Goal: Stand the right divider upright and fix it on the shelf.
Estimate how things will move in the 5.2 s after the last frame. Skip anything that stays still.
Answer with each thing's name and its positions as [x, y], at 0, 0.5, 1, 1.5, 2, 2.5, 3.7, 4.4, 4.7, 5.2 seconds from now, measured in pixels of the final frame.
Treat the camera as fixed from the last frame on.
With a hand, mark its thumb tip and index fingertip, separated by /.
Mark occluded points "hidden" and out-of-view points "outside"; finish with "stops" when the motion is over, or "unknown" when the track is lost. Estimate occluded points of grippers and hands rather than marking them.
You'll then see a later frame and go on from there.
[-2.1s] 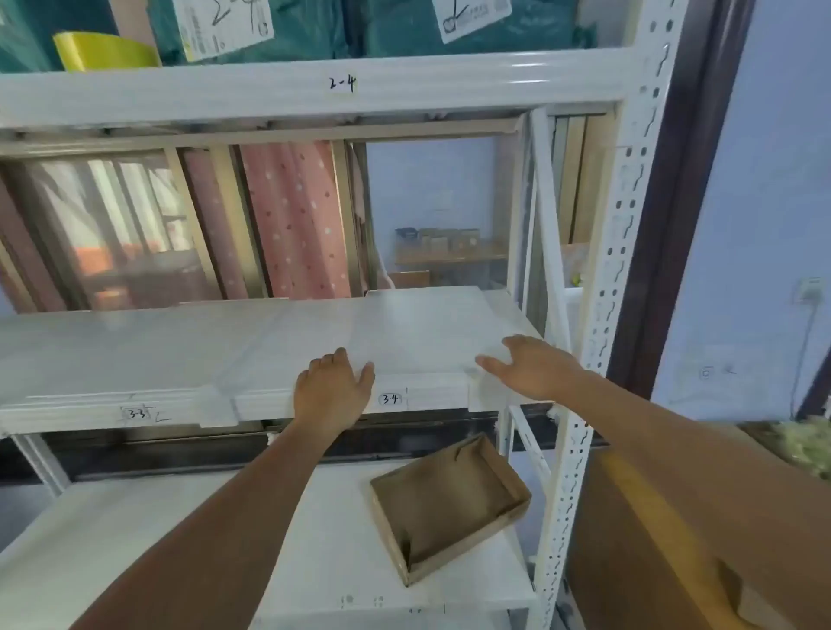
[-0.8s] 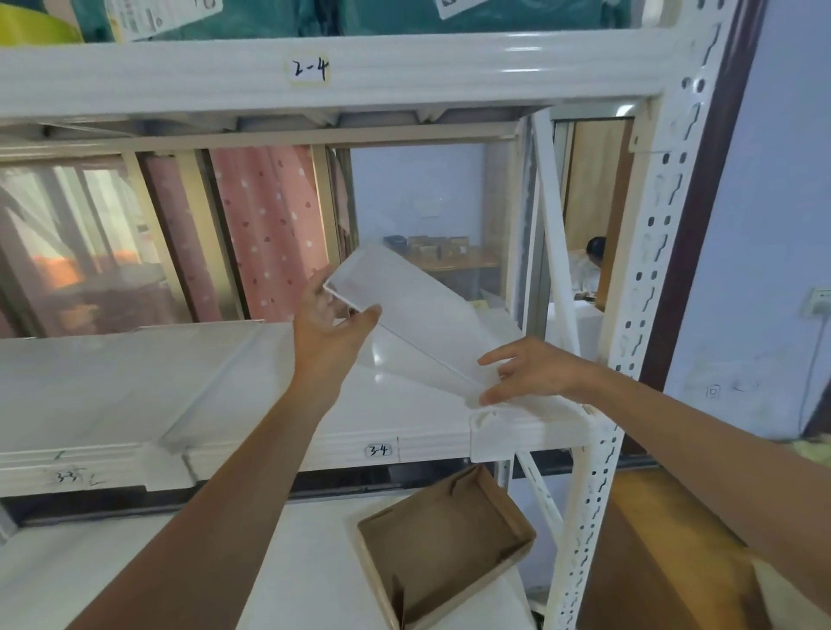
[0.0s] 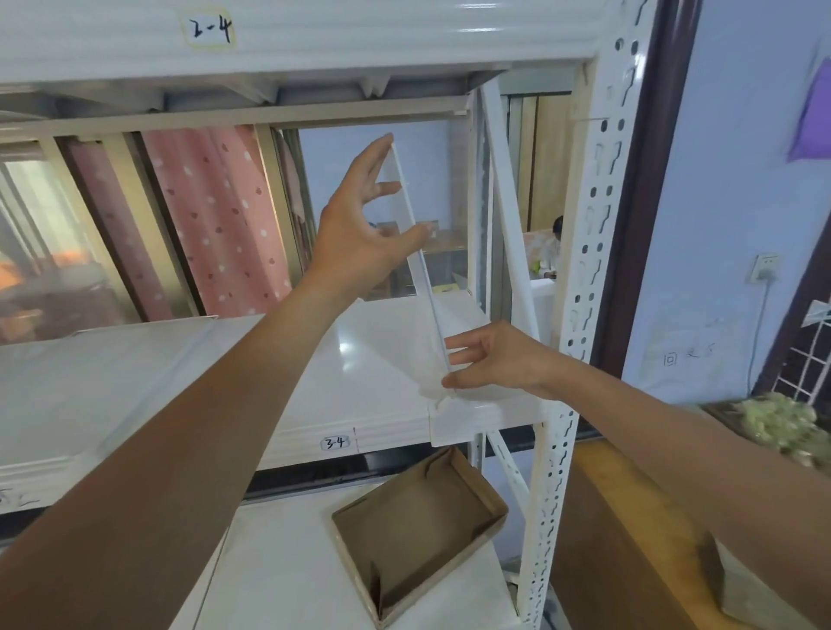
translucent plastic shelf divider: [418, 264] [426, 260] [422, 264] [426, 263] [427, 273] [429, 270] [423, 268] [403, 272] [399, 273] [385, 274]
left hand: [434, 219]/[386, 137] [442, 217]/[410, 131] [442, 228]/[409, 136] [452, 230]/[431, 144] [460, 257]/[442, 164] [465, 255]/[441, 153] [432, 431]/[422, 404] [416, 438]/[404, 405] [412, 440]/[400, 407] [394, 446]/[385, 410]
right hand: [445, 386]/[441, 349] [441, 386]/[436, 349] [447, 392]/[441, 346] [452, 392]/[443, 347] [449, 397]/[445, 354] [450, 398]/[450, 365] [453, 425]/[463, 393] [433, 430]/[445, 394] [431, 431]/[441, 396] [417, 433]/[428, 398]

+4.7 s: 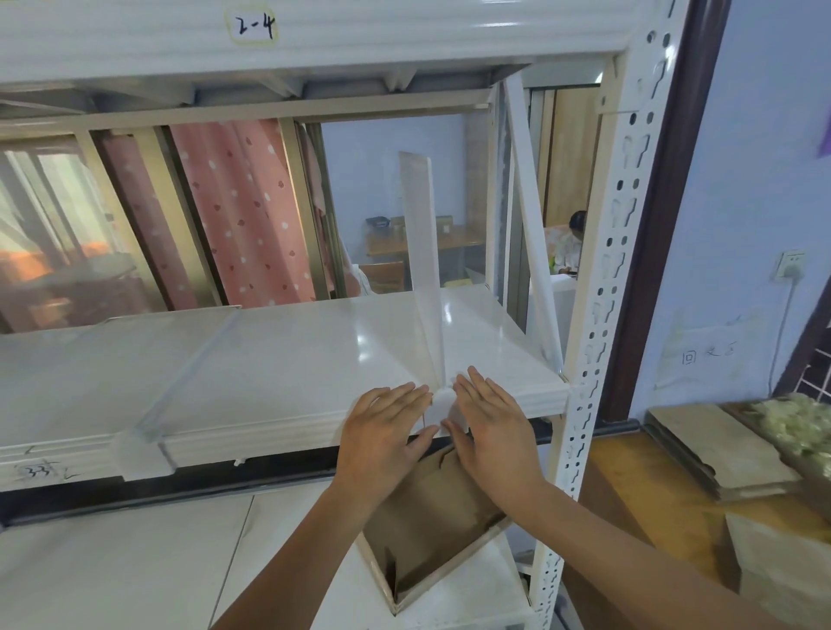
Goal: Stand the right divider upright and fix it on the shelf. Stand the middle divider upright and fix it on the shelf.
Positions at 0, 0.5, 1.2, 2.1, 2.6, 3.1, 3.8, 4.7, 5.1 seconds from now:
translucent plastic shelf divider: [423, 264] [410, 265] [394, 265] [375, 269] stops
left hand: [433, 426]/[421, 395] [415, 433]/[407, 397] [397, 435]/[389, 398] [378, 436]/[370, 401] [376, 437]/[365, 403] [374, 445]/[367, 404] [324, 497]/[311, 432] [23, 549]/[20, 471] outside
right hand: [451, 419]/[461, 385] [438, 421]/[448, 386] [420, 424]/[432, 390] [402, 432]/[414, 396] [400, 435]/[410, 397] [399, 440]/[411, 398] [365, 493]/[369, 435] [112, 523]/[189, 445] [42, 496]/[128, 440]

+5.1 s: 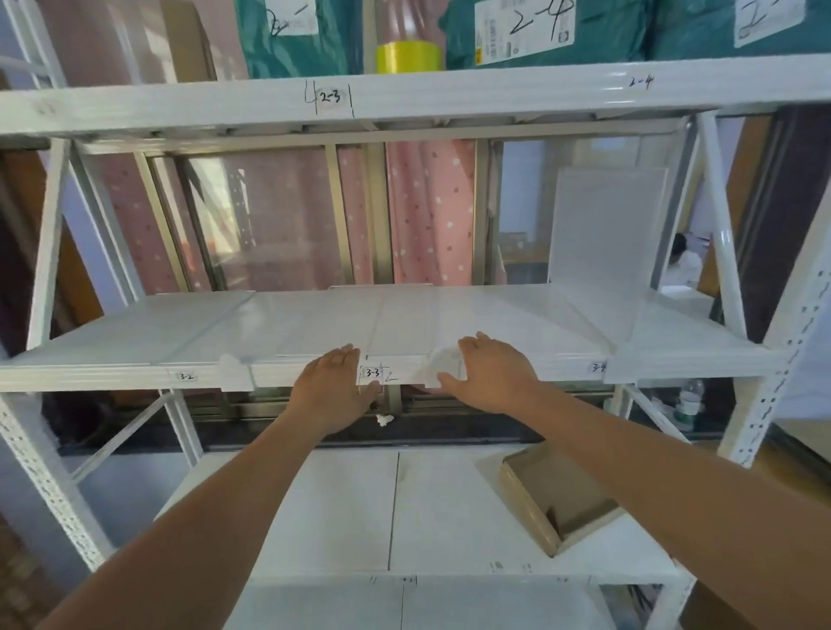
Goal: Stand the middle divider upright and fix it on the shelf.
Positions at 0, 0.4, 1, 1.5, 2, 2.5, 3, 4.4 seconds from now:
translucent plastic shelf divider: [379, 320] [379, 320] [360, 320] [360, 318] [361, 293] [386, 262] [425, 247] [442, 261]
left hand: [375, 377]/[354, 343] [330, 350]/[308, 332] [298, 342]/[269, 334] [324, 344]/[295, 325] [309, 288]/[286, 272] [365, 244]/[329, 209] [414, 209]/[392, 158] [448, 228]/[440, 172]
right hand: [442, 371]/[465, 350] [408, 351]/[442, 338] [378, 342]/[424, 327] [376, 354]/[423, 334] [402, 348]/[415, 315] [417, 337]/[421, 315] [433, 336]/[434, 316] [437, 345]/[439, 325]

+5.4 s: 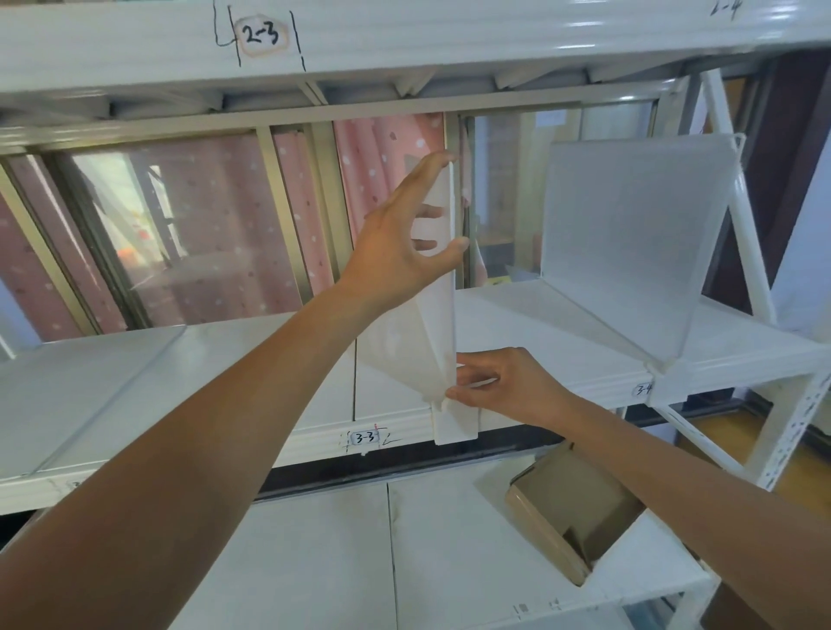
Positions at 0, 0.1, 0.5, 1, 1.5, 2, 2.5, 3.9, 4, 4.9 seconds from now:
translucent plastic shelf divider: [435, 277] [434, 278] [431, 264] [431, 263] [428, 263] [413, 266] [399, 268] [374, 277] [373, 276] [367, 278]
left hand: [466, 238]/[448, 154] [470, 245]/[443, 153] [458, 359]/[431, 307] [441, 439]/[431, 405] [437, 436]/[428, 403] [421, 449]/[416, 400] [402, 454]/[404, 401] [374, 458]/[375, 409] [372, 458]/[373, 408] [373, 461]/[365, 413]
right hand: [449, 393]/[448, 355] [447, 394]/[449, 357] [457, 408]/[462, 366] [477, 424]/[478, 397] [476, 433]/[475, 398] [462, 436]/[461, 400] [447, 442]/[447, 403] [418, 453]/[419, 410] [415, 455]/[416, 412] [409, 457]/[408, 413]

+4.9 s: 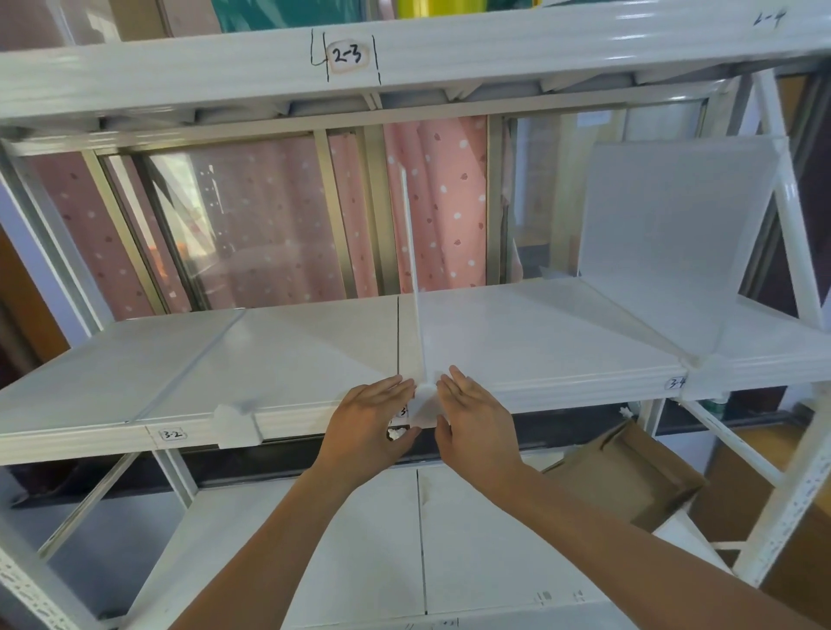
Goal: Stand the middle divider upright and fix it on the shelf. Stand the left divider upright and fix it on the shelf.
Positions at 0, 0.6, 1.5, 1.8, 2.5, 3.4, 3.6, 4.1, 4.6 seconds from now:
translucent plastic shelf divider: [117, 368] [117, 368] [117, 368] [117, 368] [117, 368] [132, 368] [135, 368] [139, 365] [122, 337]
left hand: [415, 432]/[409, 389] [417, 427]/[410, 388] [308, 424]/[304, 391] [206, 422]/[205, 391] [63, 416]/[68, 392] outside outside outside outside
right hand: [447, 431]/[448, 391] [442, 410]/[443, 375] [362, 429]/[386, 421] [276, 432]/[312, 397] [141, 430]/[201, 385] [49, 434]/[151, 393] [64, 440]/[155, 399] [99, 436]/[147, 403] [104, 426]/[157, 373]

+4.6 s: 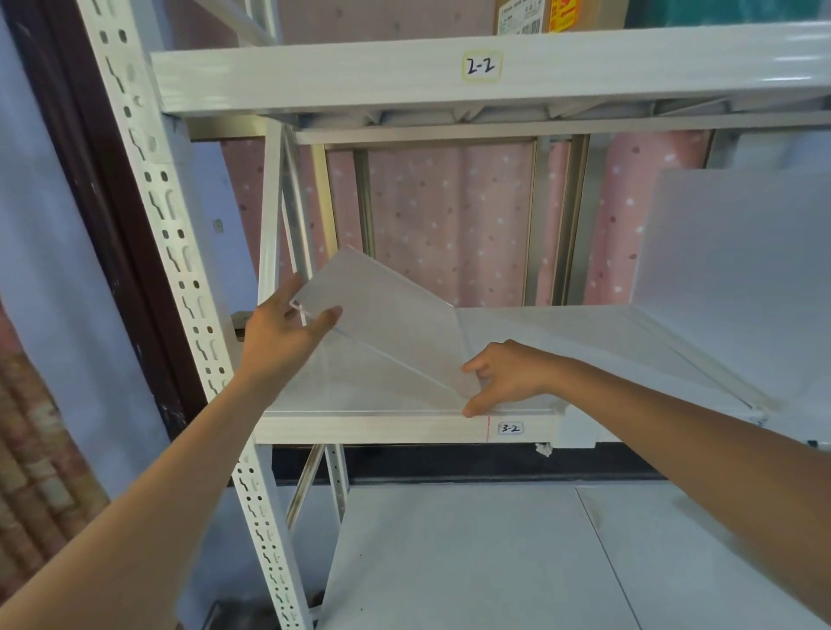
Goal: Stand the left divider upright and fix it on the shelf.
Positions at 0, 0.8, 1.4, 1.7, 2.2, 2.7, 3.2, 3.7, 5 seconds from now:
translucent plastic shelf divider: [387, 325] [470, 274] [532, 265] [544, 266] [556, 276] [560, 276] [558, 274] [562, 275] [565, 288]
left hand: [341, 304]/[320, 274] [467, 207]/[433, 171] [561, 198]/[542, 145] [579, 196]/[565, 141] [601, 202]/[594, 143] [612, 208]/[613, 154] [606, 206]/[601, 154] [615, 209]/[615, 155] [626, 224]/[624, 178]
right hand: [463, 413]/[467, 364] [512, 384]/[502, 340] [564, 382]/[550, 341] [572, 384]/[556, 344] [578, 393]/[557, 355] [575, 394]/[557, 355] [573, 395]/[559, 350] [575, 395]/[563, 351] [580, 381]/[583, 393]

